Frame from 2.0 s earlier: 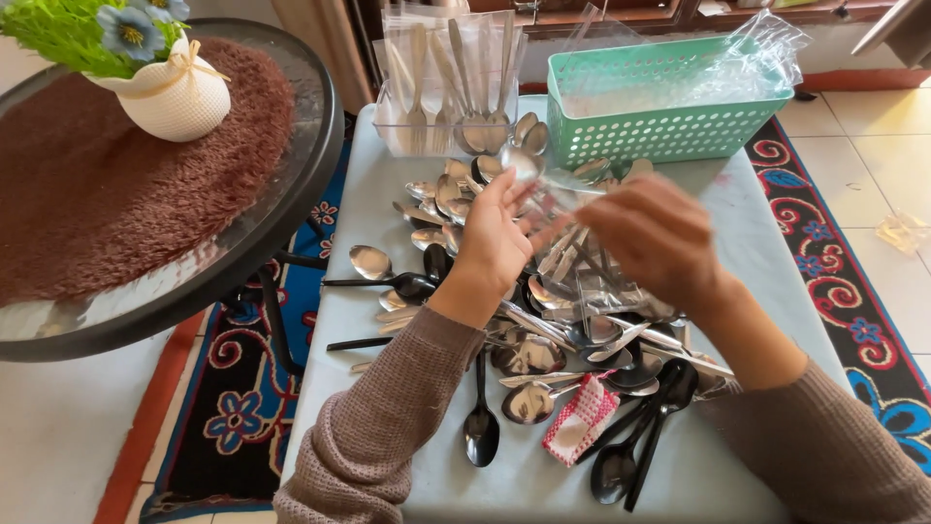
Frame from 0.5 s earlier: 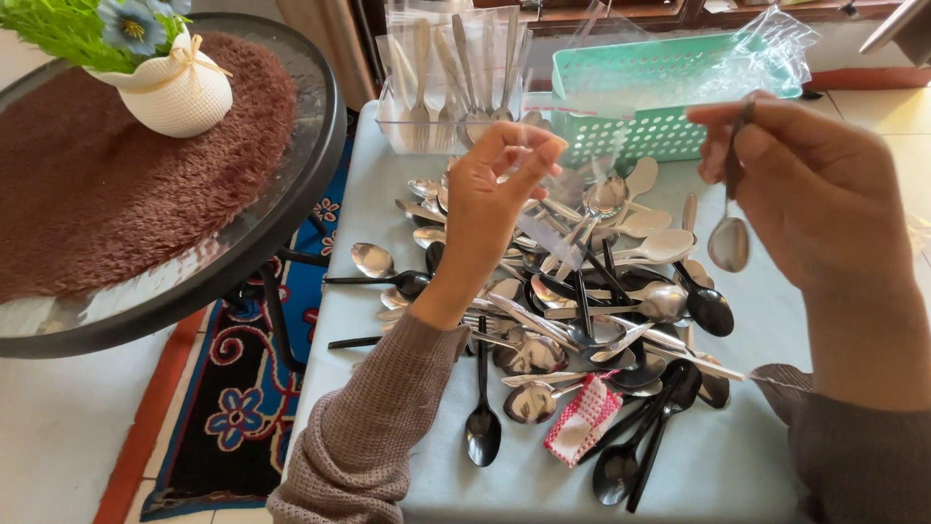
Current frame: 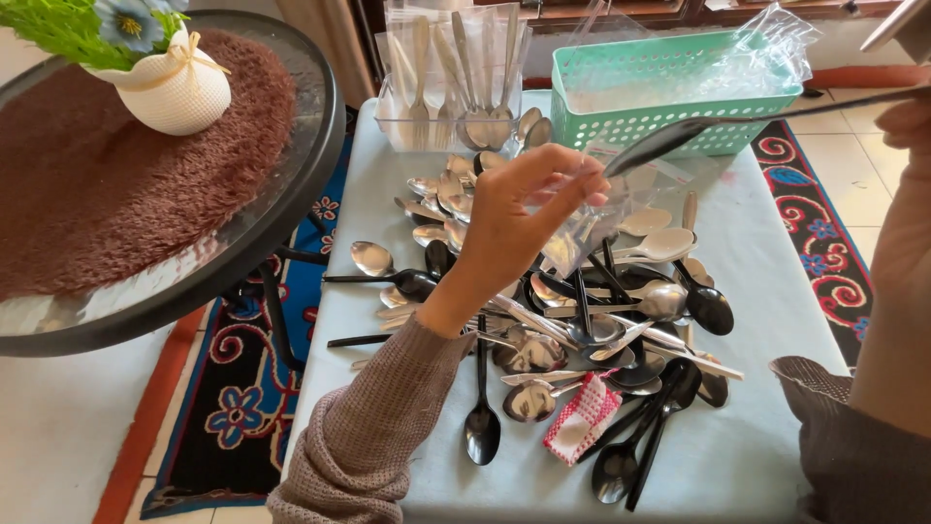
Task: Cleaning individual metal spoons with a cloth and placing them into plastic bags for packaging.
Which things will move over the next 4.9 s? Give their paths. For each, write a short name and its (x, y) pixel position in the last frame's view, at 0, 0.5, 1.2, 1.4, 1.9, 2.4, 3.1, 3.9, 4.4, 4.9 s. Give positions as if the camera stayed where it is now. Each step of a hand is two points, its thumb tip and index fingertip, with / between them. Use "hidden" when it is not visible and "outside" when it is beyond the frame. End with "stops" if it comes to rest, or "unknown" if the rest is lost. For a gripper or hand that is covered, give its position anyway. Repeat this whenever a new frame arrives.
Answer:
small metal spoon: (746, 161) (757, 136) (584, 238) (583, 249) (613, 168) (659, 189) stops
clear plastic bag: (611, 204) (600, 198) (601, 205) (587, 205) (613, 182) (633, 201) stops
red and white checked cloth: (582, 418) (582, 418) (582, 418) (582, 418) (582, 418) (582, 418) (562, 440) (658, 294) (621, 262) (604, 275)
shiny metal spoon: hidden hidden hidden hidden hidden hidden hidden (578, 310) (577, 281) (576, 288)
left hand: (595, 186)/(597, 182) (593, 182)/(597, 181) (580, 164)/(595, 159) (566, 153)/(591, 148) (581, 239)/(565, 240) (569, 268)/(551, 259) (568, 326)/(570, 301) (550, 318)/(569, 321) (543, 314)/(564, 313) (545, 321)/(570, 300)

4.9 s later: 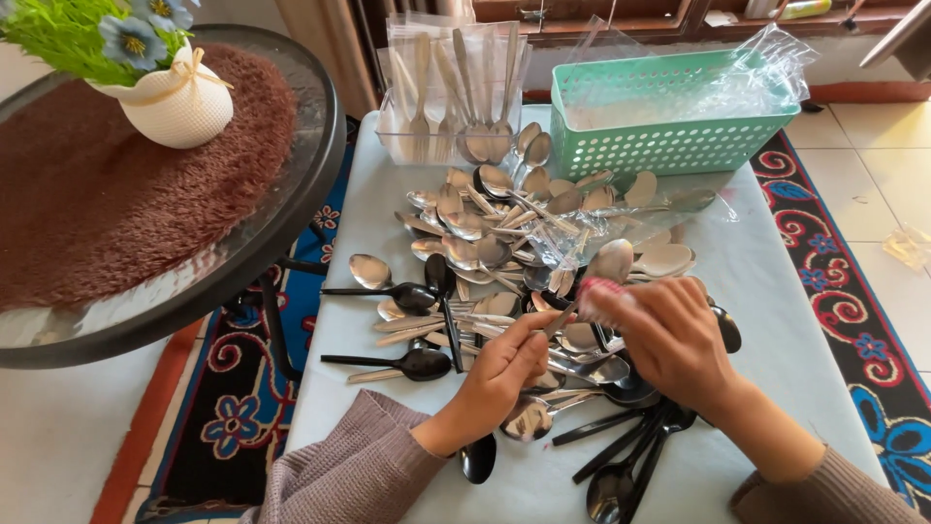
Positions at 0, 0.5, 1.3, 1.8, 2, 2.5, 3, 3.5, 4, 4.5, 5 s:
red and white checked cloth: (601, 298) (615, 267) (634, 260) (627, 260) (594, 300) (594, 301) (609, 283) (607, 287) (601, 296) (598, 299) (615, 262)
shiny metal spoon: (575, 307) (574, 308) (581, 312) (578, 314) (573, 311) (575, 311) (583, 313) (586, 319) (589, 321) (586, 322) (580, 307)
left hand: (543, 340)/(569, 319) (546, 342)/(573, 315) (549, 350)/(578, 335) (551, 350)/(579, 330) (546, 346)/(571, 316) (548, 349)/(573, 321) (551, 353)/(577, 326) (555, 358)/(581, 332) (555, 356)/(580, 334) (555, 355)/(579, 332) (558, 336)/(581, 310)
right hand: (624, 309)/(602, 290) (627, 307)/(625, 260) (644, 278)/(639, 250) (639, 283)/(634, 254) (610, 311)/(596, 293) (614, 313)/(597, 295) (623, 302)/(612, 283) (625, 303)/(611, 282) (616, 312)/(603, 292) (614, 317)/(599, 297) (627, 280)/(617, 256)

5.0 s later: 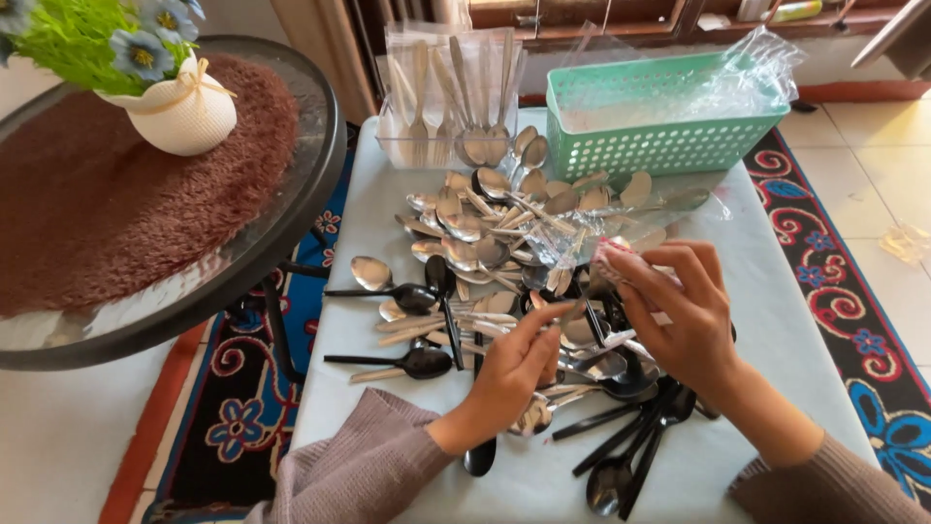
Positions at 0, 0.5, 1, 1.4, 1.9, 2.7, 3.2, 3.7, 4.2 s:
red and white checked cloth: (611, 258) (629, 218) (601, 254) (582, 272) (548, 306) (558, 303) (562, 301) (557, 304) (551, 307)
shiny metal spoon: (577, 303) (586, 270) (579, 275) (575, 267) (566, 268) (564, 268) (567, 270) (564, 271) (559, 268)
left hand: (556, 331)/(578, 306) (552, 298)/(583, 273) (540, 293)/(580, 275) (541, 290)/(572, 272) (505, 278)/(573, 262) (511, 282)/(571, 259) stops
right hand: (623, 276)/(612, 253) (637, 239)/(638, 207) (612, 280)/(598, 258) (593, 293)/(576, 278) (568, 326)/(544, 311) (575, 322)/(551, 304) (579, 322)/(551, 303) (577, 323)/(550, 304) (569, 326)/(542, 309)

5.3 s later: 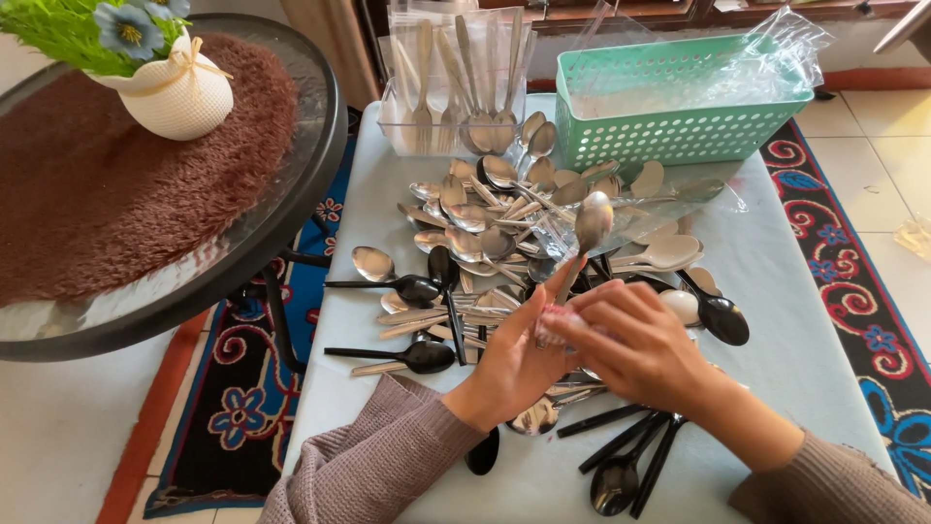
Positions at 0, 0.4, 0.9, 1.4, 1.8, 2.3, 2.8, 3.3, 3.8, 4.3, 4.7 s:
red and white checked cloth: (554, 322) (602, 278) (611, 276) (615, 271) (623, 259) (606, 277) (615, 273) (613, 270) (617, 266) (623, 260) (614, 275)
shiny metal spoon: (573, 265) (589, 292) (591, 293) (592, 294) (595, 292) (587, 293) (589, 294) (590, 294) (589, 295) (593, 294) (597, 299)
left hand: (535, 289)/(579, 257) (577, 317)/(596, 286) (560, 311)/(594, 290) (569, 314)/(597, 294) (570, 315)/(598, 295) (567, 312)/(595, 292) (567, 312)/(595, 296) (566, 312)/(596, 297) (567, 309)/(601, 299) (567, 318)/(601, 303) (568, 319)/(601, 306)
right hand: (572, 333)/(545, 317) (619, 292)/(597, 273) (622, 293)/(611, 273) (625, 283)/(616, 264) (638, 279)/(630, 255) (617, 298)/(602, 277) (628, 289)/(619, 270) (638, 285)/(623, 266) (639, 281)/(625, 263) (637, 279)/(626, 259) (634, 287)/(620, 268)

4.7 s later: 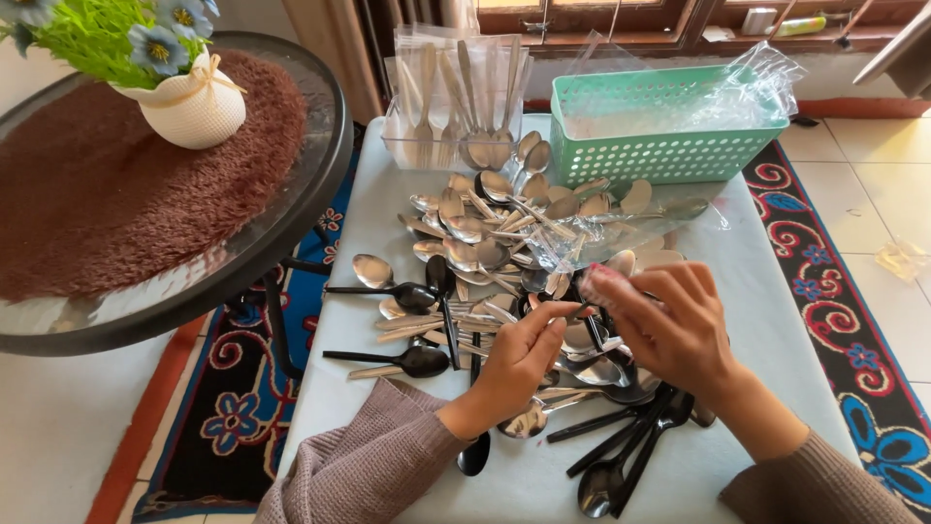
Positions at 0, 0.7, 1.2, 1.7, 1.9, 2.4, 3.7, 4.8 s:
red and white checked cloth: (599, 284) (633, 253) (620, 257) (604, 272) (607, 273) (617, 268) (600, 282) (615, 276)
left hand: (556, 324)/(587, 313) (555, 319)/(572, 330) (558, 319)/(563, 321) (557, 319)/(567, 315) (557, 321)/(573, 309) (566, 334)/(580, 312) (560, 336)/(581, 306) (562, 338)/(584, 301)
right hand: (618, 296)/(605, 277) (642, 271)/(631, 248) (628, 280)/(618, 260) (616, 288)/(603, 269) (618, 287)/(605, 267) (627, 284)/(620, 263) (615, 294)/(609, 278) (612, 289)/(614, 269)

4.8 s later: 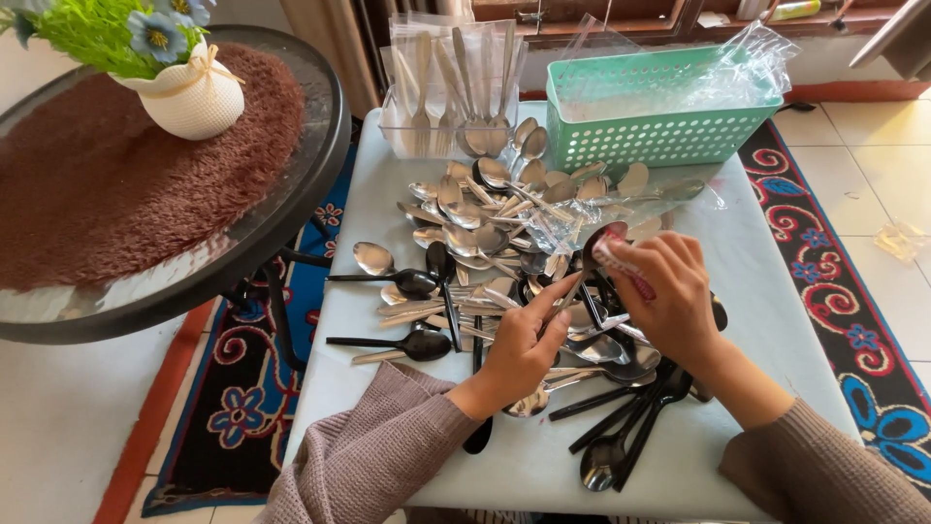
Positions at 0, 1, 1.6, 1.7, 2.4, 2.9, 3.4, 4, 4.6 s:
red and white checked cloth: (611, 253) (596, 271) (620, 244) (607, 255) (623, 240) (615, 246) (596, 263) (606, 251) (617, 245)
right hand: (608, 267)/(610, 247) (596, 278)/(595, 260) (618, 259)/(618, 238) (608, 268)/(606, 249) (627, 254)/(624, 234) (619, 259)/(615, 241) (608, 273)/(599, 255) (616, 262)/(610, 248) (622, 257)/(617, 238)

